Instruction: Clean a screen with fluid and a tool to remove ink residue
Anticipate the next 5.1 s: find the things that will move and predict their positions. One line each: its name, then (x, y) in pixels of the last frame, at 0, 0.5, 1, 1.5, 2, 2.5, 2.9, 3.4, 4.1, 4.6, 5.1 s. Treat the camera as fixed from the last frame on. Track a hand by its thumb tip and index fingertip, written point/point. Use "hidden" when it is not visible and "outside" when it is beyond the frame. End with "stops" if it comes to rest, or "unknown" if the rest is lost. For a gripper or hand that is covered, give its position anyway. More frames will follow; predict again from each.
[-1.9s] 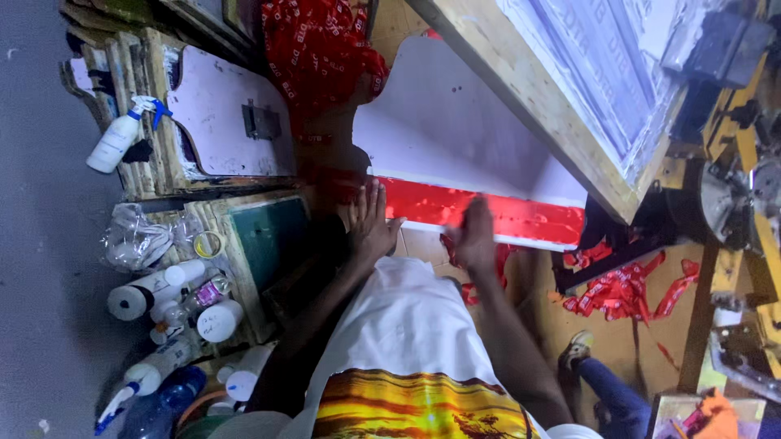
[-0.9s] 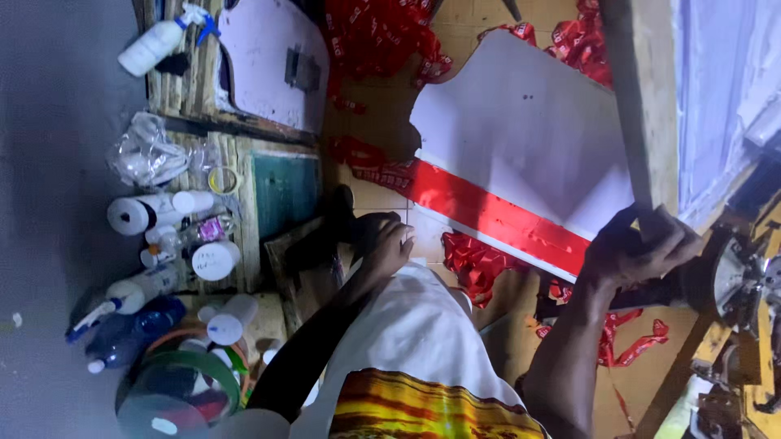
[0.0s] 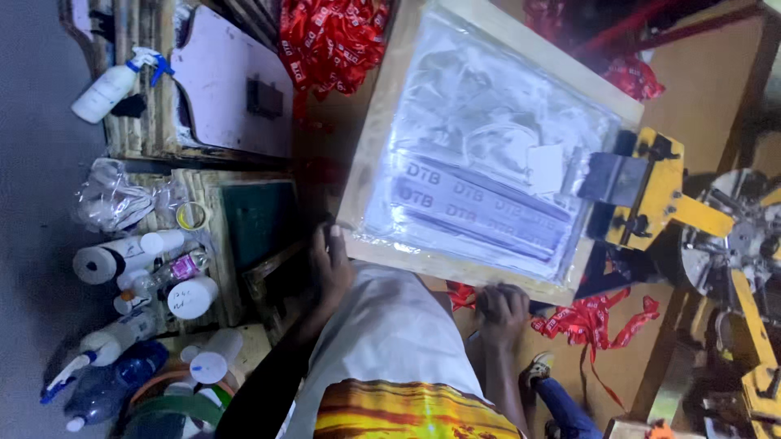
wooden screen-printing frame: (488, 156) (443, 122) stops
clear plastic bottle with orange cap and pink label: (174, 271) (174, 271) (174, 271) (174, 271) (171, 271) (178, 267) (235, 265) (313, 164) (401, 101) (447, 89) (464, 100)
left hand: (337, 230)/(337, 225) (355, 232)/(352, 222) (228, 274)/(225, 273) (200, 300)/(186, 301) (142, 287)/(150, 291) (113, 284)/(126, 297) (194, 265)/(164, 284) (291, 211)/(265, 165) (404, 122)/(396, 92) (463, 81)/(464, 56) (476, 90)/(473, 76)
right hand: (479, 290)/(485, 291) (406, 256)/(418, 259) (232, 304)/(230, 295) (182, 312)/(179, 307) (161, 282)/(146, 274) (185, 278)/(178, 262) (208, 280)/(210, 280) (280, 192)/(290, 174) (422, 152)/(421, 145) (443, 168)/(442, 168) (442, 193)/(442, 194)

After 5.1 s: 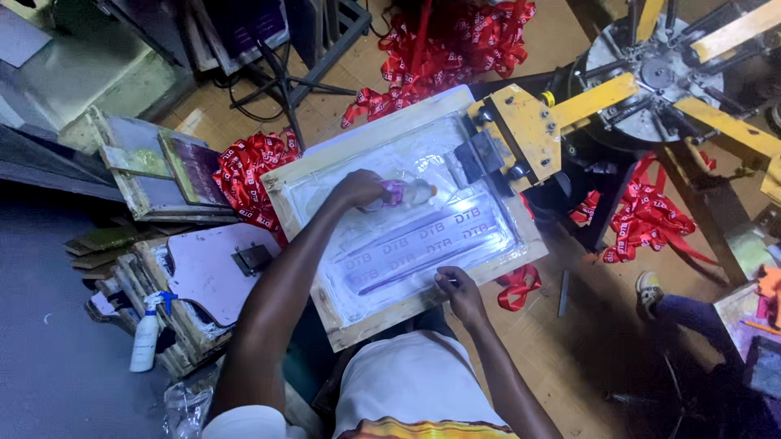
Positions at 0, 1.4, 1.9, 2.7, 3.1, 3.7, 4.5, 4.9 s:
clear plastic bottle with orange cap and pink label: (402, 193) (370, 216) (435, 175) (433, 172) (376, 185) (289, 290) (225, 426) outside
left hand: (396, 202)/(389, 189) (356, 220)/(353, 214) (417, 182)/(416, 177) (422, 185)/(412, 168) (365, 206)/(355, 188) (333, 301)/(306, 287) (258, 399)/(244, 404) (257, 420)/(243, 438)
right hand: (435, 276)/(438, 271) (421, 285)/(425, 277) (450, 276)/(453, 272) (443, 250)/(444, 246) (439, 250)/(439, 249) (304, 300)/(303, 273) (256, 409)/(245, 397) outside/(224, 436)

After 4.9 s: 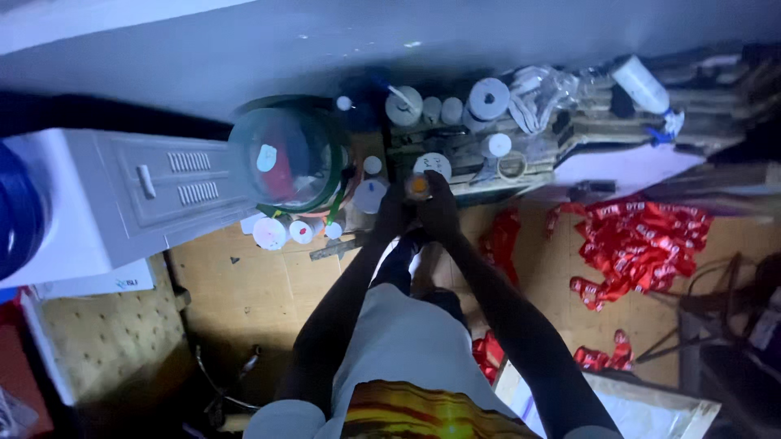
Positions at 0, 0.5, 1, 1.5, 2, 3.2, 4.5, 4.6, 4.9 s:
clear plastic bottle with orange cap and pink label: (419, 189) (370, 176) (382, 179) (381, 186) (376, 176) hidden hidden hidden hidden
left hand: (417, 202)/(409, 177) (378, 177)/(367, 162) (390, 182)/(378, 162) (389, 187)/(376, 171) (389, 178)/(370, 164) (363, 190)/(362, 190) (579, 395)/(552, 380) (582, 383)/(557, 364) (604, 375)/(573, 347)
right hand: (409, 196)/(428, 172) (361, 177)/(375, 161) (384, 187)/(397, 163) (391, 190)/(390, 174) (384, 182)/(387, 165) (360, 198)/(364, 193) outside outside outside

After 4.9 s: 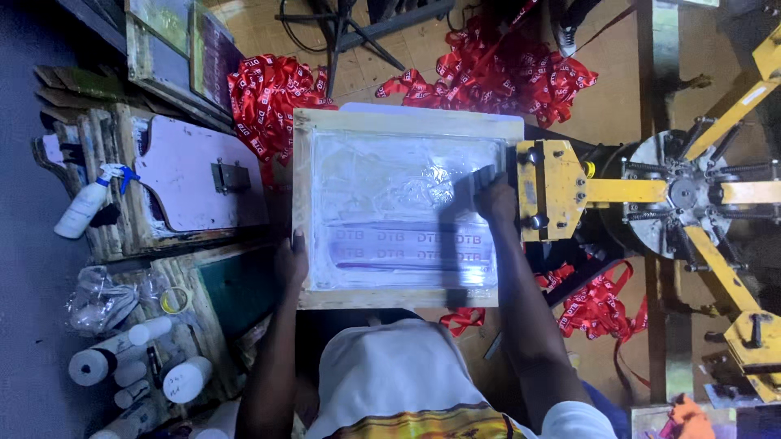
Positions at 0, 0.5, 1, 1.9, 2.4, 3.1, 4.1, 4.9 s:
small dark flat scraper: (484, 183) (494, 193) (454, 175) (431, 198) (509, 149) (376, 139) (318, 179) (334, 182)
left hand: (299, 230)/(296, 243) (294, 213)/(280, 205) (295, 219)/(295, 229) (286, 211)/(284, 221) (295, 224)/(298, 232) (306, 226)/(310, 242) (305, 221)/(312, 235) (306, 222)/(313, 231)
right hand: (476, 191)/(492, 182) (484, 178)/(496, 195) (456, 179)/(465, 171) (443, 208)/(442, 190) (495, 150)/(514, 146) (378, 152)/(380, 145) (330, 181)/(322, 176) (341, 191)/(342, 194)

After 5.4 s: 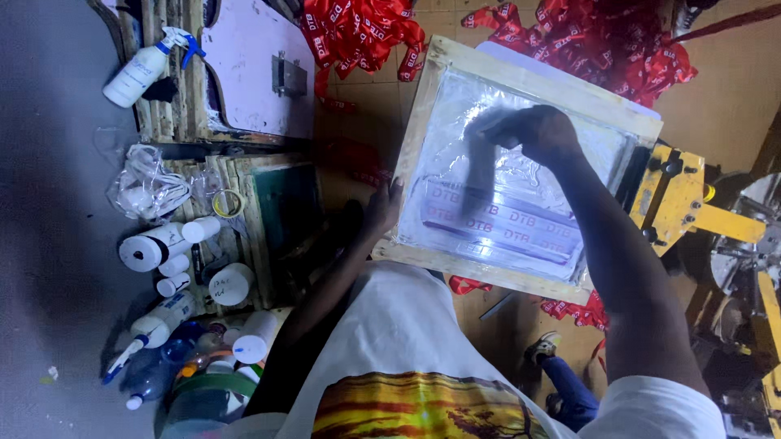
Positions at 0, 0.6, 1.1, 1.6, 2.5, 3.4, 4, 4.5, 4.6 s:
small dark flat scraper: (500, 128) (533, 181) (548, 154) (591, 197) (554, 145) (545, 159) (588, 168) (545, 180) (568, 171)
right hand: (520, 142)/(497, 128) (542, 191)/(534, 175) (556, 172)/(561, 158) (589, 179)/(611, 194) (553, 148)/(568, 138) (542, 174)/(548, 150) (593, 181)/(596, 167) (552, 196)/(554, 171) (575, 189)/(573, 164)

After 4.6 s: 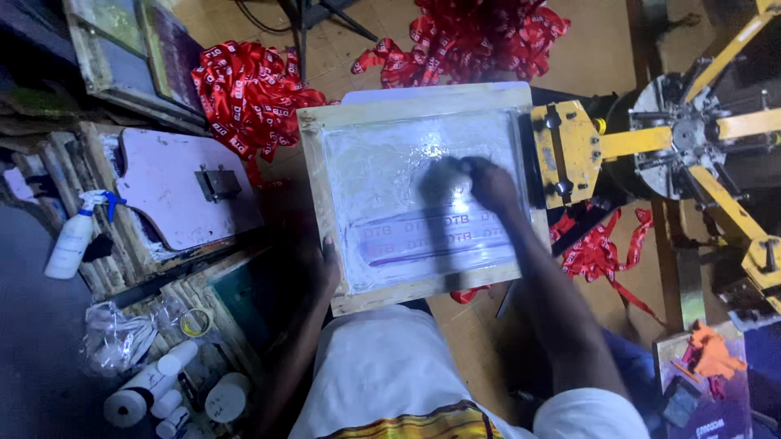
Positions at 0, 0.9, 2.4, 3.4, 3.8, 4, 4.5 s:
small dark flat scraper: (460, 168) (493, 185) (401, 185) (426, 195) (441, 174) (428, 184) (495, 151)
right hand: (473, 180)/(461, 160) (502, 197)/(505, 181) (410, 190)/(389, 187) (434, 206)/(419, 187) (450, 185)/(442, 169) (441, 196)/(428, 180) (502, 162)/(507, 148)

